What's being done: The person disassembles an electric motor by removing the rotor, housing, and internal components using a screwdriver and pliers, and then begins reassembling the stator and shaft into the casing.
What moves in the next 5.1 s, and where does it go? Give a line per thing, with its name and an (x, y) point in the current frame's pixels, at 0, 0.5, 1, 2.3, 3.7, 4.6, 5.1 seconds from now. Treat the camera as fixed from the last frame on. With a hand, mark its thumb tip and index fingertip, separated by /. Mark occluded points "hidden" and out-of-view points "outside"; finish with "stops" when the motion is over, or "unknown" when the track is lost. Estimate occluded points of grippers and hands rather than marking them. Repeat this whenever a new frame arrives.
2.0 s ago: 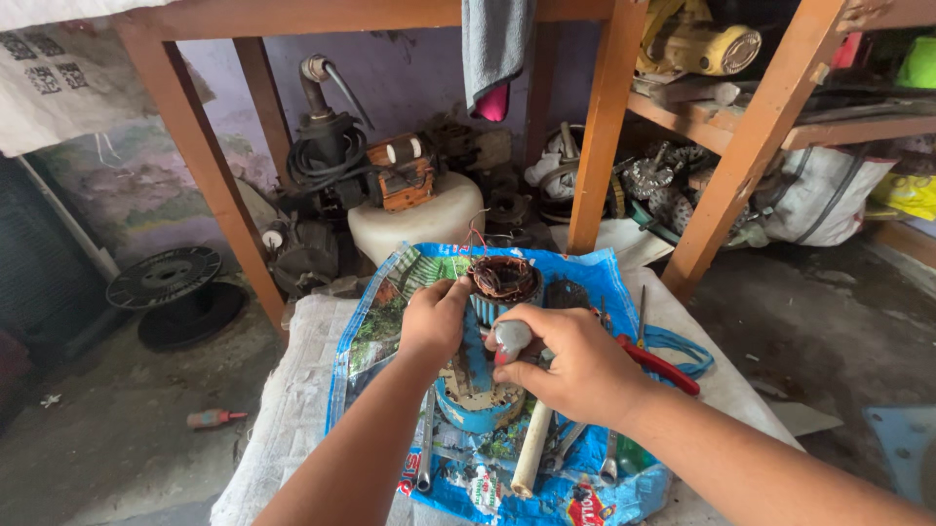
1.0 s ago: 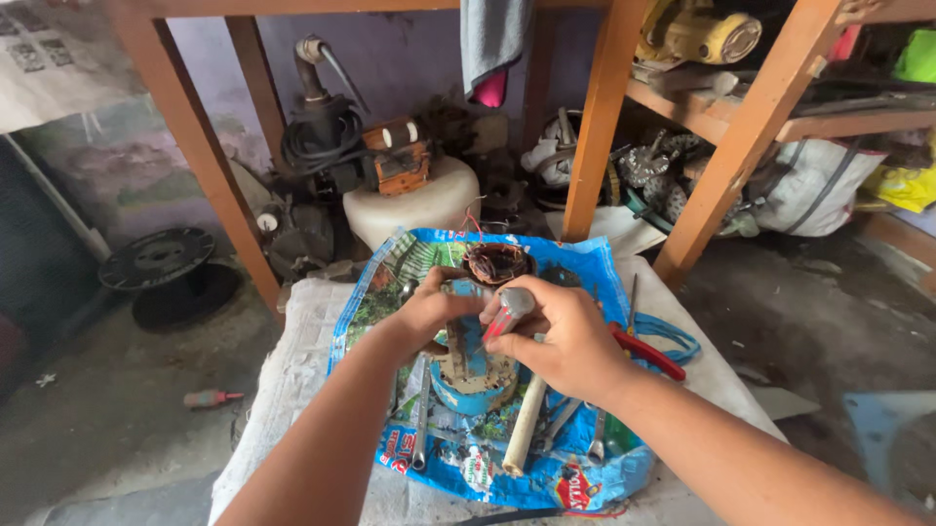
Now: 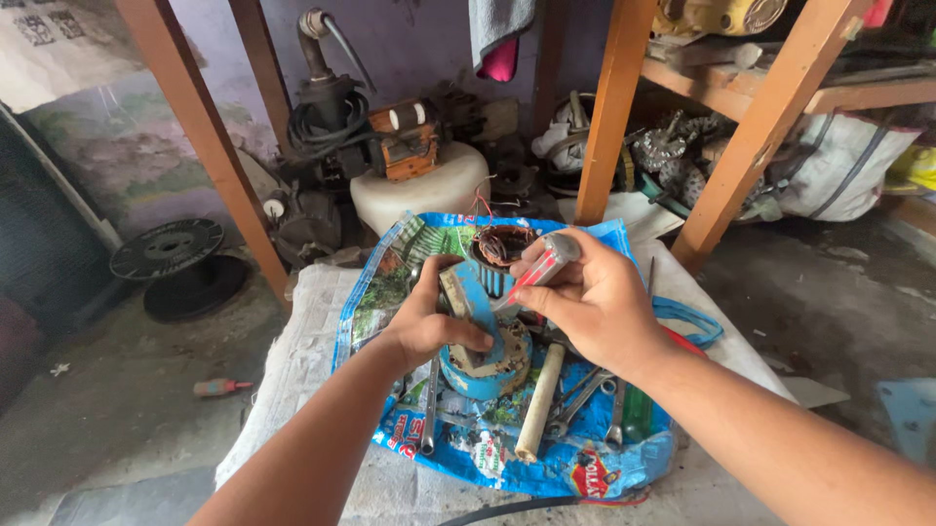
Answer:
red and grey handled screwdriver: (538, 270) (521, 273) (503, 277) (509, 275) (499, 273) (569, 380) (566, 372)
left hand: (483, 345)/(468, 261) (468, 263)/(465, 265) (472, 266)/(472, 265) (471, 261)/(466, 260) (470, 262)/(465, 263) (474, 298)/(456, 263) (455, 370)/(456, 260)
right hand: (523, 295)/(529, 262) (506, 295)/(511, 263) (493, 311)/(497, 279) (498, 306)/(497, 280) (483, 308)/(490, 274) (568, 368)/(560, 343) (587, 357)/(579, 335)

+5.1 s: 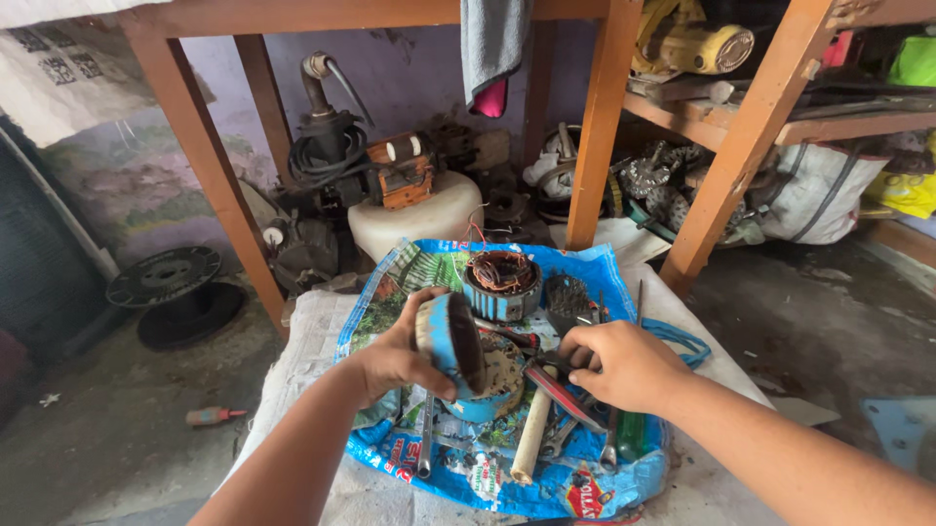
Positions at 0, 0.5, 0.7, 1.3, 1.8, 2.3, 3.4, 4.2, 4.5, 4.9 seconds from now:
blue motor end cover: (450, 345) (437, 343) (438, 341) (416, 315) (352, 293) (358, 295) (368, 311) (398, 304) (408, 304) (400, 295)
blue finned stator with copper windings: (502, 285) (502, 285) (486, 271) (476, 265) (445, 315) (442, 341) (436, 368) (452, 365) stops
left hand: (449, 394)/(448, 288) (428, 397)/(434, 289) (433, 398)/(438, 285) (425, 343)/(406, 280) (360, 294)/(342, 260) (352, 289)/(351, 259) (322, 260)/(379, 270) (366, 254)/(407, 272) (385, 258)/(421, 276) (354, 244)/(406, 257)
right hand: (575, 380)/(567, 358) (537, 321)/(536, 300) (497, 291)/(512, 255) (502, 317)/(501, 280) (494, 377)/(497, 326) (495, 404)/(478, 332) (395, 329)/(399, 309) (430, 298)/(425, 295) (430, 333)/(435, 317) (474, 316)/(443, 281)

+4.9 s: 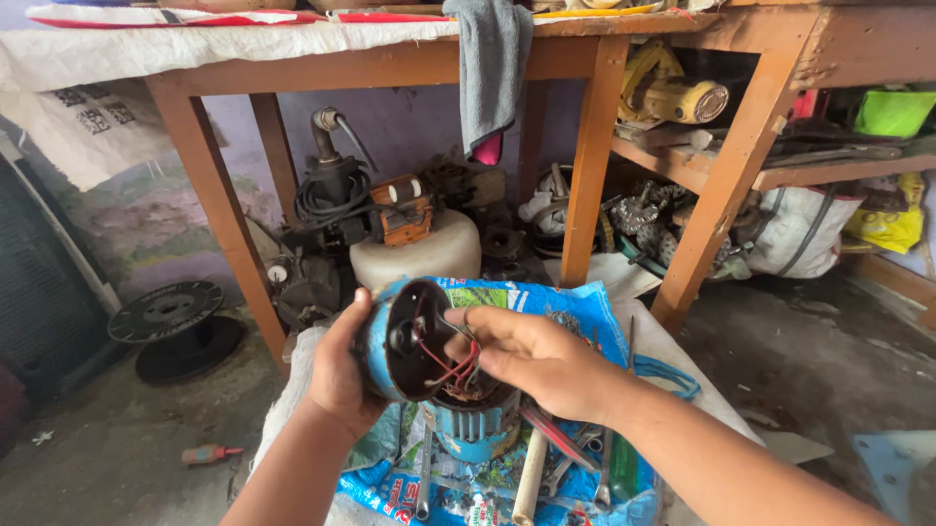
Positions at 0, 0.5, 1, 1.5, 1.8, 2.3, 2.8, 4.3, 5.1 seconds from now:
blue motor end cover: (405, 340) (388, 341) (400, 348) (407, 351) (409, 347) (410, 345) (423, 347) (415, 344) (424, 345)
left hand: (363, 291)/(412, 303) (332, 296)/(391, 302) (339, 298)/(403, 307) (347, 296)/(410, 311) (356, 294)/(410, 314) (369, 293)/(414, 314) (390, 295)/(434, 316) (370, 291)/(420, 309) (384, 292)/(427, 312)
right hand: (477, 363)/(447, 328) (410, 365)/(411, 328) (415, 349)/(400, 366) (415, 348)/(403, 363) (422, 343)/(414, 341) (417, 366)/(422, 348) (423, 356)/(431, 356) (429, 358)/(420, 365) (432, 356)/(427, 354)

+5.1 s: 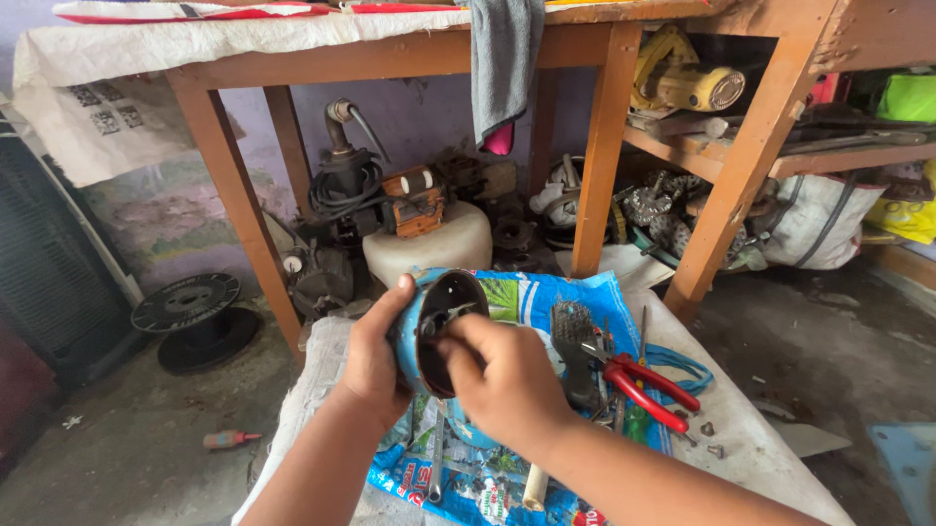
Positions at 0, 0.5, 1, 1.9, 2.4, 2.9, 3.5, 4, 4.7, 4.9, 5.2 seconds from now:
blue motor end cover: (439, 330) (445, 329) (443, 329) (461, 338) (443, 338) (452, 345) (435, 342) (432, 337) (433, 335) (434, 336) (438, 340)
left hand: (400, 278)/(442, 298) (417, 287)/(455, 302) (422, 285)/(456, 306) (468, 299)/(441, 297) (438, 283)/(463, 319) (449, 295)/(473, 319) (407, 281)/(447, 312) (401, 279)/(442, 305) (403, 277)/(442, 305) (402, 278)/(441, 305) (413, 284)/(447, 315)
right hand: (448, 340)/(442, 338) (434, 379)/(442, 386) (430, 369)/(430, 351) (459, 354)/(455, 337) (457, 356)/(439, 330) (456, 366)/(437, 354) (436, 368)/(438, 357) (443, 361)/(446, 331) (436, 364)/(436, 332) (438, 362)/(433, 340) (434, 356)/(430, 347)

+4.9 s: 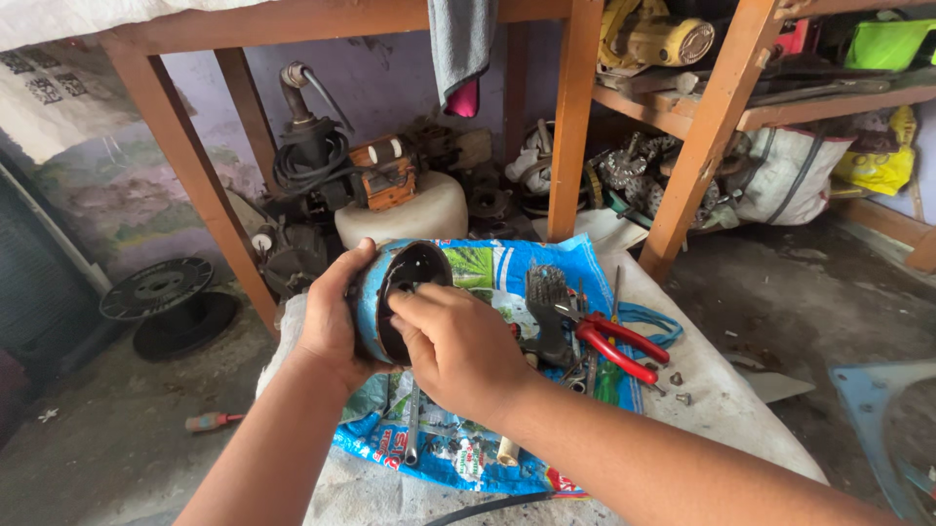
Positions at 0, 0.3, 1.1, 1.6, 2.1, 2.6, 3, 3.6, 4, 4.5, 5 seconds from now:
blue motor end cover: (398, 300) (403, 304) (408, 306) (410, 308) (432, 291) (449, 307) (448, 308) (446, 311) (449, 310) stops
blue finned stator with copper windings: (435, 371) (435, 371) (435, 371) (435, 371) (435, 371) (451, 358) (444, 352) (440, 358) (445, 361) stops
left hand: (361, 242)/(404, 269) (372, 248)/(412, 279) (378, 246)/(417, 276) (391, 251)/(423, 279) (445, 266)/(386, 236) (479, 333)/(399, 223) (441, 299)/(357, 230) (448, 366)/(414, 285) (449, 364)/(416, 285) (443, 353)/(419, 281) (407, 308)/(418, 303)
right hand: (399, 324)/(393, 303) (395, 319)/(391, 310) (398, 319)/(404, 324) (416, 319)/(416, 313) (466, 321)/(457, 291) (483, 374)/(480, 273) (475, 362)/(479, 263) (494, 339)/(481, 287) (488, 311)/(486, 288) (484, 310)/(495, 282) (491, 311)/(486, 327)

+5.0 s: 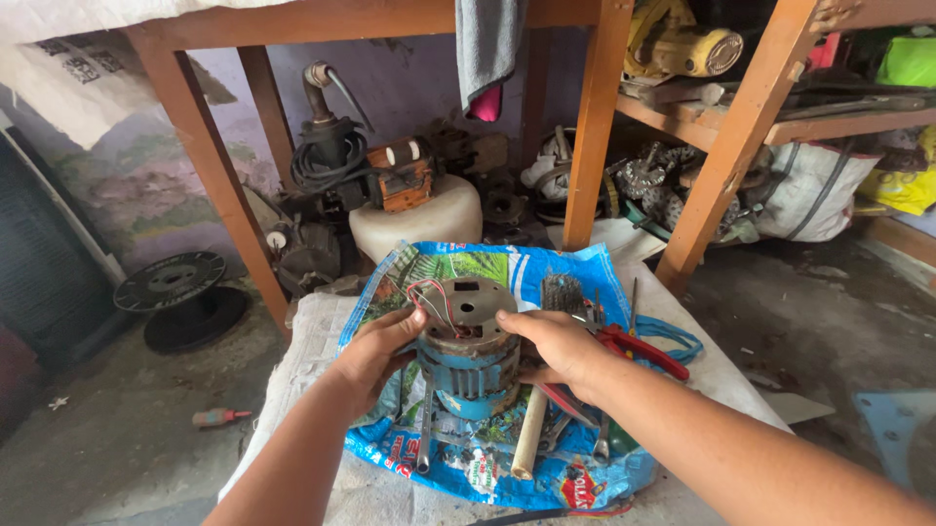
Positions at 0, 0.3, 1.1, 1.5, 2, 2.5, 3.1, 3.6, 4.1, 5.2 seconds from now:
blue motor end cover: (467, 316) (469, 316) (468, 314) (464, 316) (466, 314) (469, 346) (456, 365) (452, 352) (454, 326) (420, 378)
blue finned stator with copper windings: (471, 368) (473, 368) (475, 365) (471, 368) (468, 365) (457, 296) (451, 320) (449, 309) (473, 297) (425, 326)
left hand: (421, 311)/(430, 307) (428, 312)/(434, 311) (432, 295)/(433, 329) (434, 293)/(439, 332) (436, 286)/(446, 316) (443, 376)/(418, 278) (420, 384)/(406, 303) (419, 372)/(412, 282) (509, 350)/(427, 277) (427, 359)/(398, 286)
right hand: (505, 317)/(499, 332) (506, 315)/(499, 328) (500, 302)/(492, 324) (495, 305)/(489, 332) (499, 301)/(485, 317) (496, 373)/(504, 271) (505, 365)/(485, 292) (474, 382)/(497, 292) (467, 379)/(520, 312) (504, 405)/(503, 365)

